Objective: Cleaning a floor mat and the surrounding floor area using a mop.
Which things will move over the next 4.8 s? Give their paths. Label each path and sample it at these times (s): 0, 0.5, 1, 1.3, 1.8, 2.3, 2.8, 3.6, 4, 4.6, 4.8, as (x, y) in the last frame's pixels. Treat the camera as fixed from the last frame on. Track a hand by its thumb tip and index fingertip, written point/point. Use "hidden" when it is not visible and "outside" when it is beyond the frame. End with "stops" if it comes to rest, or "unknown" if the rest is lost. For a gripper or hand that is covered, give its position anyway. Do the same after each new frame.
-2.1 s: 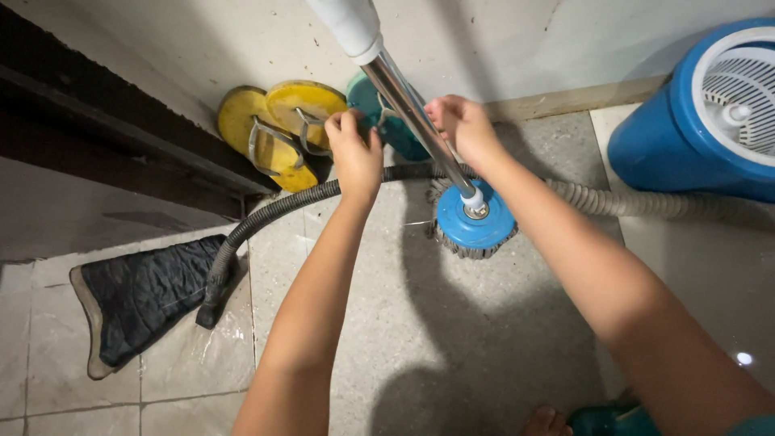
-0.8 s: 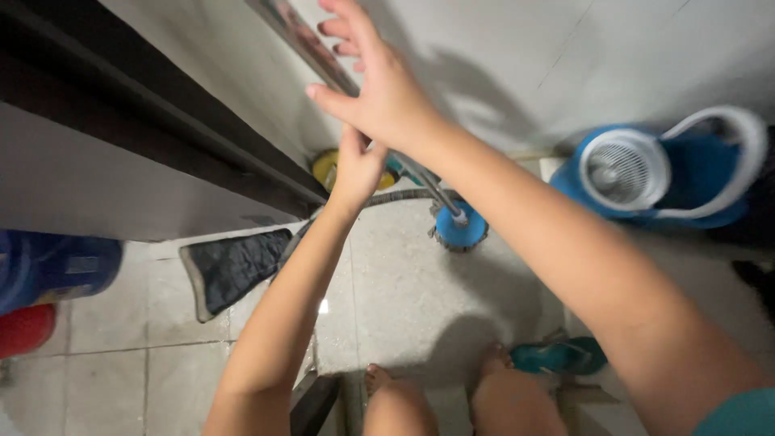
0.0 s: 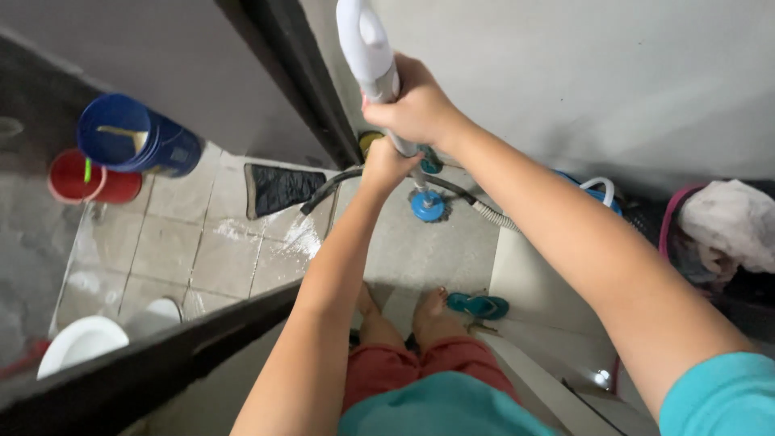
spin mop with blue head and white grip: (412, 163) (307, 187) (256, 196) (301, 222) (472, 222) (577, 301) (688, 269) (616, 269) (537, 272) (687, 234) (688, 230)
left hand: (422, 156)/(410, 141) (331, 182)/(319, 175) (293, 182)/(286, 180) (318, 194)/(309, 197) (421, 219)/(403, 216) (477, 272)/(465, 264) (564, 250)/(553, 253) (556, 241)/(544, 244) (503, 254)/(485, 247) (622, 212)/(610, 215) (632, 206)/(615, 201)
right hand: (369, 108)/(367, 89) (285, 198)/(279, 183) (179, 210)/(194, 186) (261, 240)/(265, 224) (542, 295)/(514, 272) (685, 406)/(648, 375) outside (737, 303)/(744, 301) (618, 303)/(611, 303) (747, 252)/(737, 254) outside

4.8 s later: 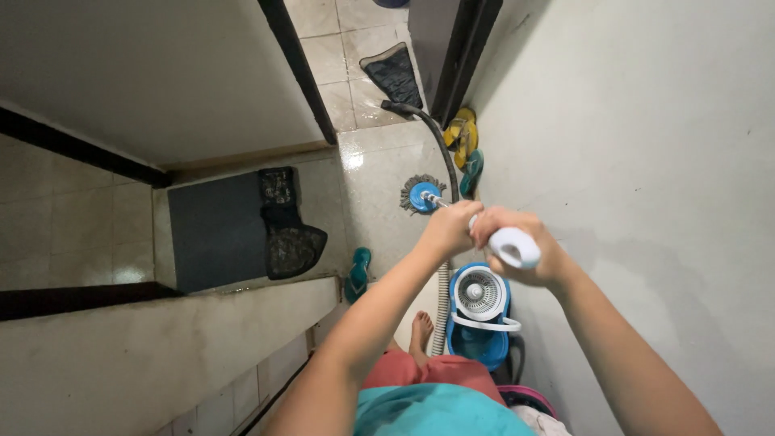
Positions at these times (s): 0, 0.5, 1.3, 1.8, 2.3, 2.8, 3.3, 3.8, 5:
spin mop with blue head and white grip: (472, 223) (464, 208) (422, 154) (407, 198) (392, 169) (450, 201) (423, 167) (388, 166) (323, 30)
left hand: (483, 234)/(480, 212) (475, 225)/(466, 210) (429, 161)/(428, 151) (417, 205)/(414, 195) (392, 165)/(397, 168) (462, 214)/(456, 201) (425, 171)/(429, 166) (400, 175)/(396, 163) (338, 48)/(326, 45)
right hand: (483, 263)/(485, 248) (473, 239)/(475, 225) (426, 189)/(424, 171) (422, 231)/(414, 213) (397, 211)/(390, 191) (461, 241)/(453, 218) (425, 202)/(422, 186) (395, 171)/(388, 153) outside

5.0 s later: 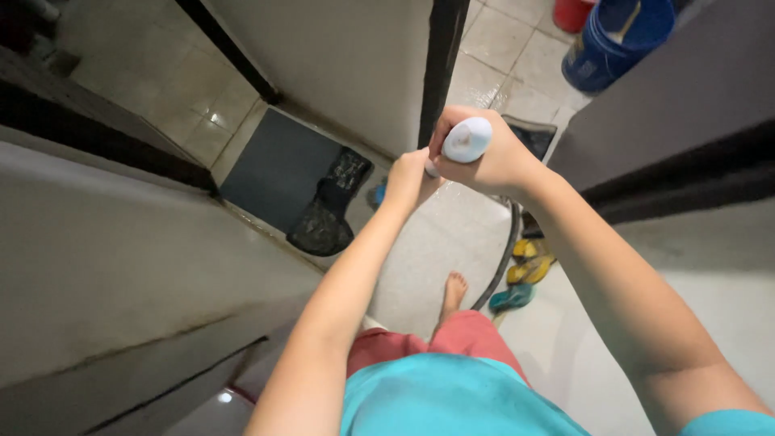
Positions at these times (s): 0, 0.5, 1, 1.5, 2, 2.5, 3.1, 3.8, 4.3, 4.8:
spin mop with blue head and white grip: (434, 166) (551, 100) (446, 135) (320, 71) (349, 4) (500, 17) outside outside outside outside
left hand: (447, 169)/(439, 157) (509, 130)/(501, 112) (440, 136)/(430, 138) (360, 106)/(346, 100) (399, 73)/(391, 58) (484, 81)/(471, 46) (661, 190)/(692, 159) (732, 234)/(742, 199) (742, 212)/(752, 187) (747, 201)/(755, 176)
right hand: (436, 166)/(441, 153) (484, 135)/(486, 120) (406, 107)/(408, 91) (297, 48)/(299, 41) (372, 49)/(383, 26) (468, 38)/outside (718, 137)/outside outside outside outside

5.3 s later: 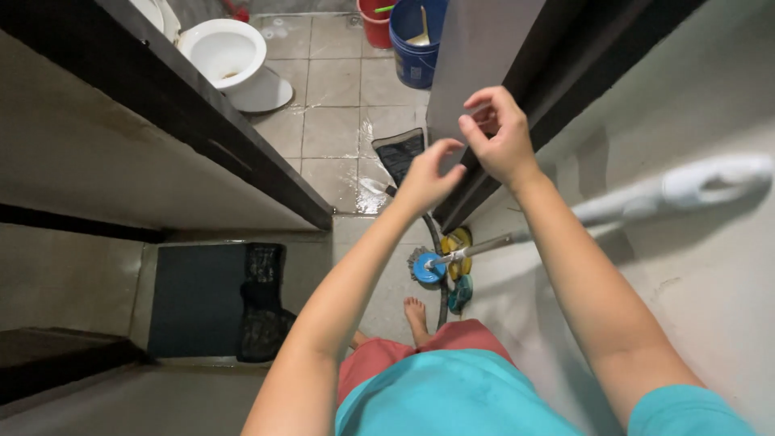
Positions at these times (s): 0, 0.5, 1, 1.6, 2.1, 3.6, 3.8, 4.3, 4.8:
spin mop with blue head and white grip: (569, 220) (597, 233) (516, 191) (511, 199) (394, 270) stops
dark camouflage cloth: (264, 305) (264, 305) (264, 305) (264, 305) (264, 305) (264, 305) (266, 282) (274, 283) (269, 291)
left hand: (461, 166)/(457, 143) (561, 259)/(571, 238) (543, 191)/(532, 169) (497, 210)/(496, 174) (399, 190)/(386, 161) (266, 288)/(253, 287) (266, 281)/(250, 282) (257, 281)/(253, 284) (284, 274)/(280, 273)
right hand: (464, 118)/(471, 105) (461, 115)/(470, 105) (576, 159)/(608, 156) (543, 183)/(570, 172) (440, 172)/(426, 162) (271, 264)/(271, 262) (269, 264)/(268, 261) (274, 264)/(273, 261) (281, 261)/(286, 259)

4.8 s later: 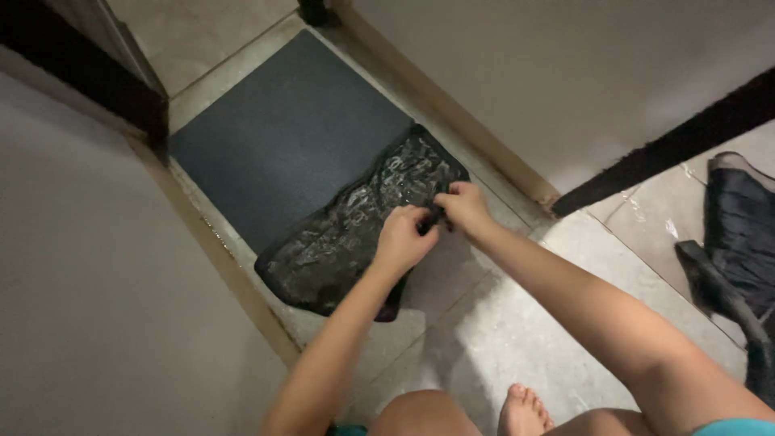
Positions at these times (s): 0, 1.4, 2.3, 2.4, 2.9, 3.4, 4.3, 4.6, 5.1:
dark camouflage cloth: (363, 224) (658, 268) (745, 229) stops
dark gray rectangular floor mat: (291, 136) (291, 136) (291, 136) (291, 136) (291, 136) (291, 136) (305, 122) (305, 141) (300, 146)
left hand: (436, 224)/(428, 215) (726, 259)/(742, 252) (743, 240)/(769, 200) (704, 233)/(723, 195) (450, 192)/(447, 165) (309, 228)/(291, 221) (265, 224)/(271, 231) (306, 226)/(306, 232) (297, 222)/(300, 228)
right hand: (437, 199)/(445, 205) outside (769, 226)/(771, 215) (747, 206)/(743, 193) (565, 178)/(593, 159) (369, 191)/(365, 185) (351, 188)/(353, 192) (339, 193)/(345, 207) (337, 193)/(346, 191)

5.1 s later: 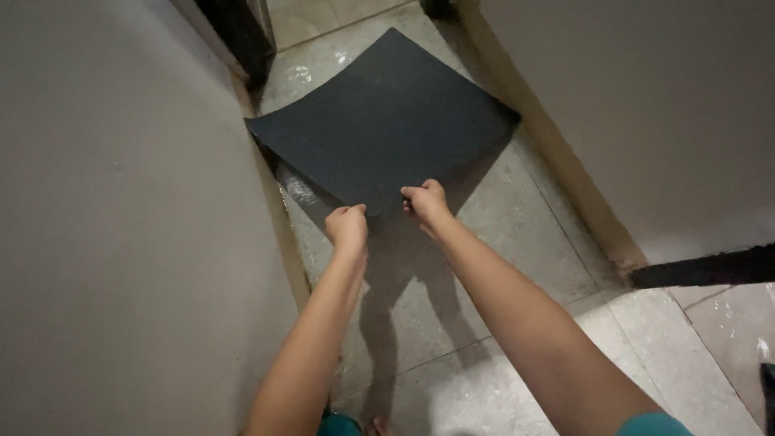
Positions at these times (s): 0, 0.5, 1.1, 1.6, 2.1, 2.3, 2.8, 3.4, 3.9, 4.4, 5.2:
dark gray rectangular floor mat: (381, 127) (382, 119) (422, 36) (518, 97) (616, 107) (673, 96) (709, 37) stops
left hand: (359, 207)/(359, 214) (451, 169)/(424, 152) (437, 77)/(434, 80) outside outside/(737, 17) (771, 41)/outside outside unknown
right hand: (405, 188)/(414, 188) (403, 194)/(407, 174) (404, 144)/(415, 131) (624, 77)/(621, 59) outside outside outside unknown

